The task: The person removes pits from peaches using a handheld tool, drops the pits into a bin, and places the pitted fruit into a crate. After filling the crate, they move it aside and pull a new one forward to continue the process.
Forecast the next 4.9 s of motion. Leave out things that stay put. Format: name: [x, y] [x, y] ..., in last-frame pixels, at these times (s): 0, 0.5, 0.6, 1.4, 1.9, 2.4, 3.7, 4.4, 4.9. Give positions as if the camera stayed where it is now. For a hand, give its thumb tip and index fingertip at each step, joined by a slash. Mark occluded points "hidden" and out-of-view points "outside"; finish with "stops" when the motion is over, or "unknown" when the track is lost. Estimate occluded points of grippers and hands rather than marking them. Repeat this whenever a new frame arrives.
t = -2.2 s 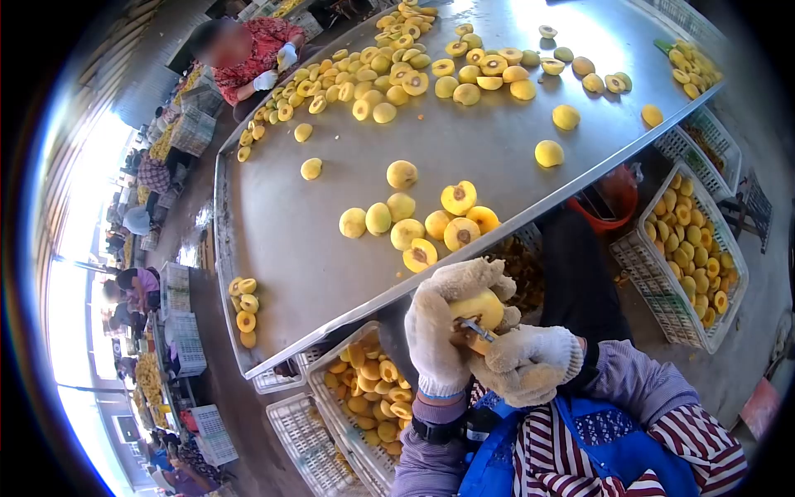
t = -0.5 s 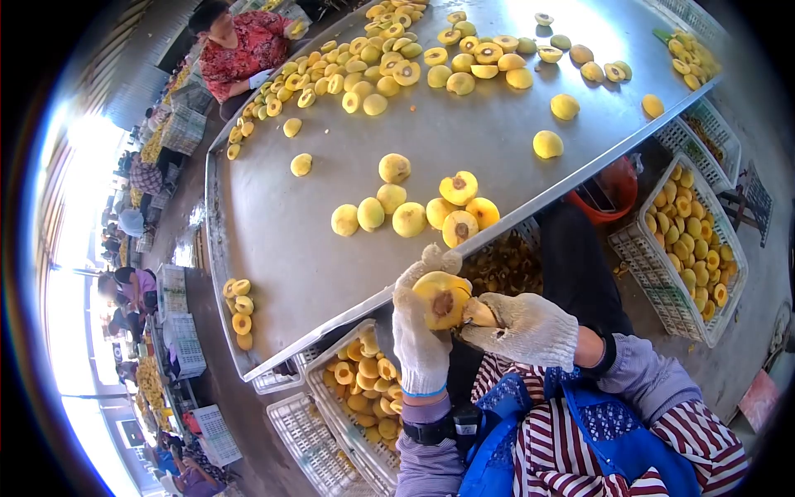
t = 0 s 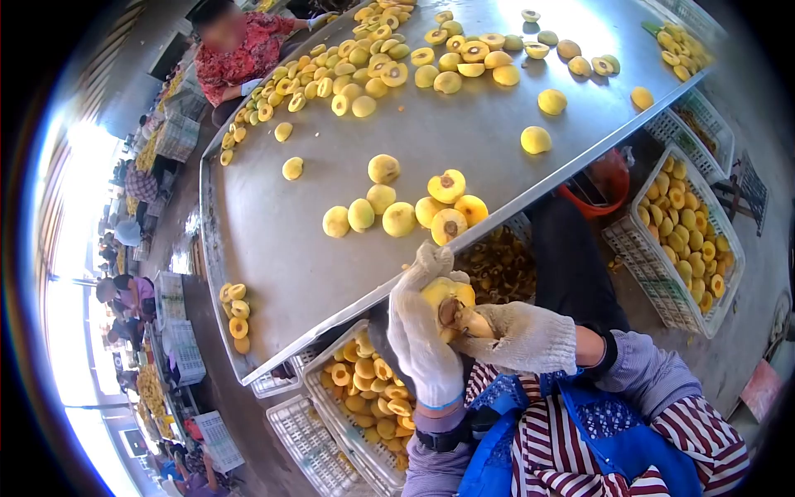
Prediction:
pitting tool with metal loop: [470, 321] [486, 317] [485, 323] [491, 322] [484, 304] [466, 293] [501, 319] [497, 331] [503, 298]
yellow peach half: [447, 302] [472, 292] [481, 304] hidden hidden hidden hidden hidden hidden
yellow peach half: [399, 219] [399, 219] [399, 219] [399, 219] [402, 206] [435, 257] [523, 283] [379, 340] hidden
yellow peach half: [448, 226] [448, 226] [448, 226] [448, 226] [448, 226] [448, 226] [448, 226] [448, 226] [463, 209]
left hand: [407, 295]/[427, 258] [454, 271]/[457, 248] [462, 275]/[473, 263] [346, 330]/[340, 322] [408, 217]/[389, 200] [390, 264]/[424, 241] [488, 279]/[477, 256] [351, 329]/[351, 325] [467, 205]/[441, 203]
right hand: [460, 343]/[455, 339] [478, 349]/[494, 365] [478, 347]/[494, 366] [494, 347]/[499, 358] [481, 330]/[491, 340] [456, 318]/[456, 304] [502, 340]/[514, 367] [507, 354]/[501, 365] [501, 323]/[490, 328]

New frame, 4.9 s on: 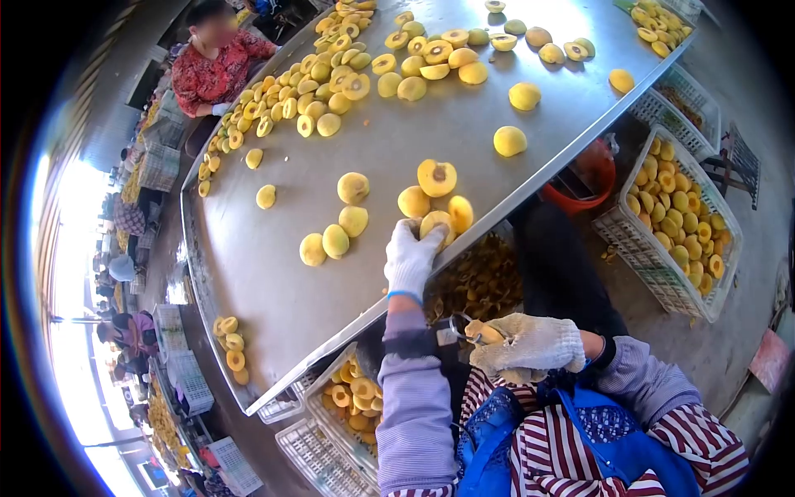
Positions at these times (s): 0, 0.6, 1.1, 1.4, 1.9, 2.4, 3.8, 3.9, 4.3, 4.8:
pitting tool with metal loop: [479, 331] [478, 310] [493, 334] [494, 349] [476, 366] [471, 366] [478, 313] [479, 320] [487, 323] [494, 307]
yellow peach half: [436, 227] [458, 291] [486, 307] [496, 325] [468, 345] hidden hidden hidden hidden hidden
yellow peach half: [414, 201] [414, 201] [414, 201] [414, 201] [414, 201] [414, 201] [453, 296] [456, 294] [471, 296] [472, 282]
left hand: [439, 225]/[414, 223] [407, 285]/[434, 254] [461, 291]/[461, 274] [480, 334]/[476, 303] [435, 338]/[439, 293] [347, 378]/[335, 376] [418, 307]/[423, 258] [432, 312]/[423, 261] [450, 285]/[459, 255] [460, 265]/[467, 240]
right hand: [478, 360]/[470, 360] [468, 334]/[466, 326] [489, 364]/[501, 380] [500, 372]/[516, 396] [492, 395]/[505, 412] [484, 395]/[499, 410] [467, 339]/[456, 320] [465, 347]/[461, 347] [473, 353]/[489, 368] [489, 344]/[500, 358]

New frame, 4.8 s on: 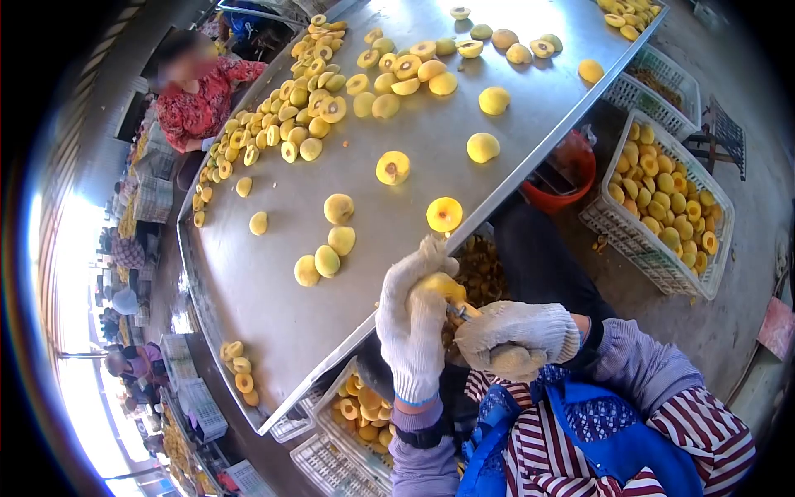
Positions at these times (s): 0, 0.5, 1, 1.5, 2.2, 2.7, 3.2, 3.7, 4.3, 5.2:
pitting tool with metal loop: [467, 311] [471, 321] [457, 336] [465, 358] [511, 273] [502, 259] [499, 250] [473, 297] [486, 336] [446, 399]
yellow peach half: [441, 290] [439, 300] [455, 314] [361, 383] hidden hidden hidden hidden hidden hidden
yellow peach half: [393, 168] [393, 168] [393, 168] [393, 168] [393, 168] [393, 168] [422, 170] [445, 271] [454, 314] [349, 408]
yellow peach half: [445, 215] [445, 215] [445, 215] [445, 215] [405, 268] [382, 300] [342, 320] stops
yellow peach half: [483, 148] [483, 148] [483, 148] [483, 148] [488, 141] [448, 192] [408, 244] [373, 291] stops
left hand: [424, 276]/[433, 252] [444, 275]/[440, 260] [397, 292]/[452, 264] [331, 374]/[342, 358] [497, 160]/[488, 131] [416, 252]/[410, 237] [424, 165]/[409, 161] [398, 262]/[423, 234] [439, 312]/[439, 267] [310, 401]/[331, 372]
right hand: [464, 345]/[479, 358] [470, 329]/[516, 353] [467, 353]/[490, 379] [475, 384]/[489, 392] [518, 295]/[512, 311] [502, 284]/[503, 297] [493, 269]/[490, 274] [459, 323]/[466, 316] [476, 365]/[492, 380] [466, 420]/[465, 422]

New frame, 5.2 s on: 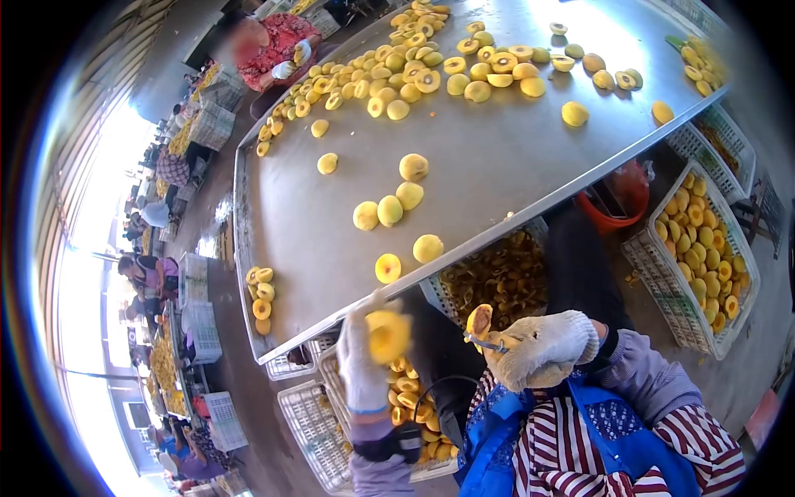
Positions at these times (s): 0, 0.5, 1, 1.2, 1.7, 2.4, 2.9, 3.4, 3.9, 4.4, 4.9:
pitting tool with metal loop: [487, 343] [471, 321] [473, 311] [474, 308] [475, 321] [469, 339] [473, 300] [464, 287] [475, 292] [482, 295] [472, 320]
yellow peach half: [388, 267] [388, 267] [444, 271] [422, 278] [455, 297] hidden hidden hidden hidden hidden hidden
yellow peach half: [427, 248] [427, 248] [427, 248] [427, 248] [427, 248] [427, 248] [426, 240] [433, 267] [455, 269] [470, 271] [458, 283]
left hand: [353, 315]/[379, 298] [370, 280]/[347, 271] [448, 280]/[435, 249] [415, 271]/[418, 247] [420, 281]/[452, 257] [382, 335]/[374, 327] [432, 243]/[415, 234] [387, 250]/[431, 231] [419, 248]/[452, 233] [446, 249]/[462, 244] [413, 247]/[467, 239]
right hand: [502, 366]/[495, 374] [465, 339]/[476, 332] [469, 324]/[486, 315] [464, 327]/[471, 315] [463, 340]/[473, 352] [464, 364]/[475, 369] [466, 328]/[471, 320] [453, 311]/[456, 299] [462, 313]/[465, 303] [469, 319]/[484, 333] [481, 342]/[481, 357]

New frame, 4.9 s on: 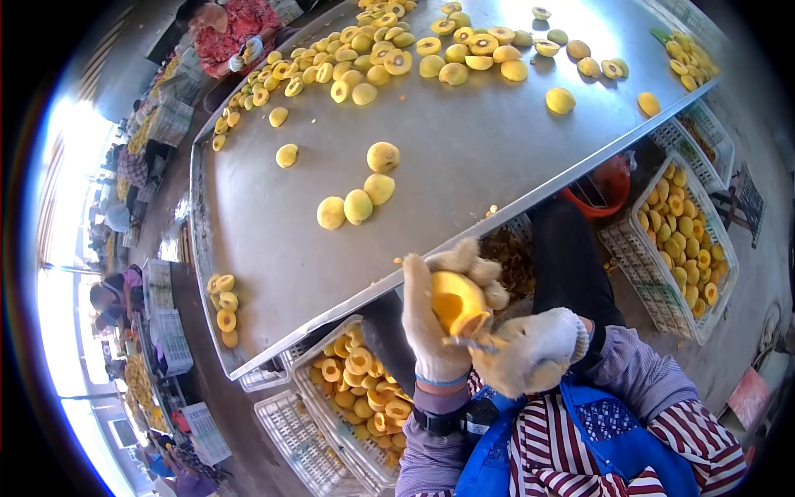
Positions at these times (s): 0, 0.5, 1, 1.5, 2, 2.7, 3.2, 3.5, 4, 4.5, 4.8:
pitting tool with metal loop: [475, 343] [466, 333] [494, 293] [466, 291] [451, 306] [462, 255] [460, 282] [476, 302] [505, 314] [507, 332] [481, 338]
yellow peach half: [383, 157] [383, 157] [392, 160] [432, 220] stops
yellow peach half: [330, 212] [330, 212] [330, 212] [336, 210] [359, 177] [376, 190] [431, 265] [453, 280] [484, 290] [514, 301] [490, 312]
left hand: [399, 262]/[466, 250] [340, 313]/[326, 303] [400, 167]/[376, 145] [343, 215]/[323, 201] [359, 208]/[337, 192] [345, 183]/[370, 169] [386, 255]/[419, 219] [418, 283]/[422, 237] [483, 310]/[465, 263] [494, 316]/[502, 267] [429, 294]/[480, 255]
right hand: [489, 370]/[486, 382] [477, 355]/[476, 367] [503, 292]/[491, 326] [460, 314]/[472, 323] [443, 330]/[451, 331] [450, 275]/[449, 277] [449, 301]/[453, 295] [461, 323]/[458, 320] [494, 328]/[489, 349] [511, 349]/[522, 376] [491, 328]/[485, 349]

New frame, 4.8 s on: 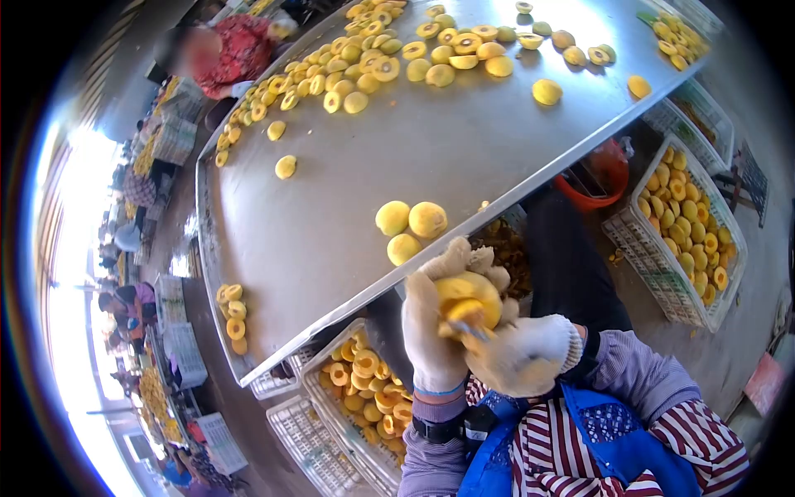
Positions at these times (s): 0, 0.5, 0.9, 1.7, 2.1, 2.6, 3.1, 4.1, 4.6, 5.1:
pitting tool with metal loop: [473, 333] [455, 339] [440, 339] [408, 303] [419, 306] [410, 326] [415, 330] [411, 341] [413, 335] [408, 329]
left hand: [402, 285]/[457, 246] [375, 408]/[371, 409] [368, 354]/[354, 352] [391, 430]/[395, 434] [428, 415]/[424, 412] [401, 430]/[387, 425] [379, 444]/[367, 445] [409, 451]/[403, 453] [390, 428]/[376, 429] [377, 365]/[369, 365]
right hand: [483, 322]/[478, 344] [466, 363]/[473, 371] [454, 359]/[449, 355] [419, 315]/[433, 331] [428, 319]/[444, 333] [419, 340]/[436, 352] [425, 343]/[441, 357] [419, 351]/[434, 365] [423, 351]/[434, 363] [417, 345]/[427, 357]

